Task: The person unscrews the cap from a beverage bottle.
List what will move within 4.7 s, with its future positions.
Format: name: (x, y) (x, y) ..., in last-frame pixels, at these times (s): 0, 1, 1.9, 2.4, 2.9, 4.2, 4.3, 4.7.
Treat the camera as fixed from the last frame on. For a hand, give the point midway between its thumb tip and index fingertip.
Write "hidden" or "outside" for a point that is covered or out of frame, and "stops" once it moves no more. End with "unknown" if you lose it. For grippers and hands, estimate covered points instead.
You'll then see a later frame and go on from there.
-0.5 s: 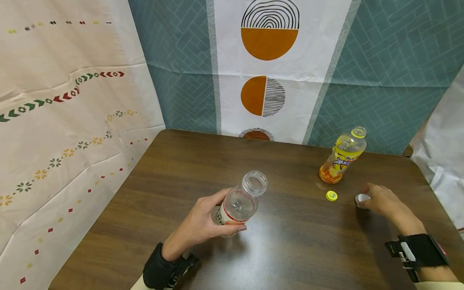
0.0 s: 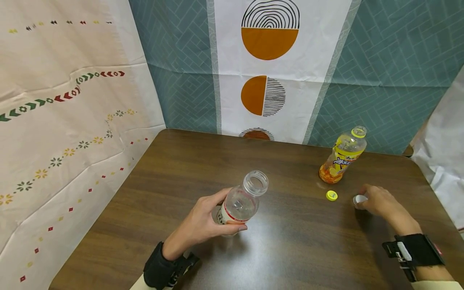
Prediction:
right hand: (359, 201) (362, 198) (341, 187) (314, 185) (288, 186) (248, 189) stops

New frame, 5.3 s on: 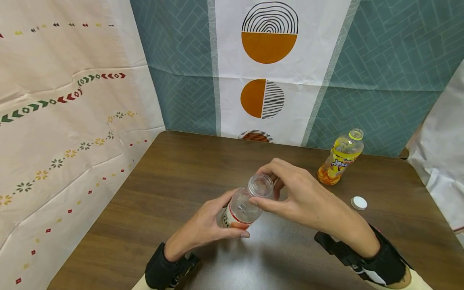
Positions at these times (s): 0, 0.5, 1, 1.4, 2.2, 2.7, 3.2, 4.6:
clear plastic bottle with white and red label: (243, 208) (263, 199) (289, 187) (318, 181) (364, 174) (379, 167) (375, 167) (370, 168)
left hand: (246, 212) (241, 207) (242, 205) (241, 204) (238, 202) stops
right hand: (253, 192) (274, 183) (302, 170) (335, 162) (386, 152) (404, 145) (395, 149) (385, 152)

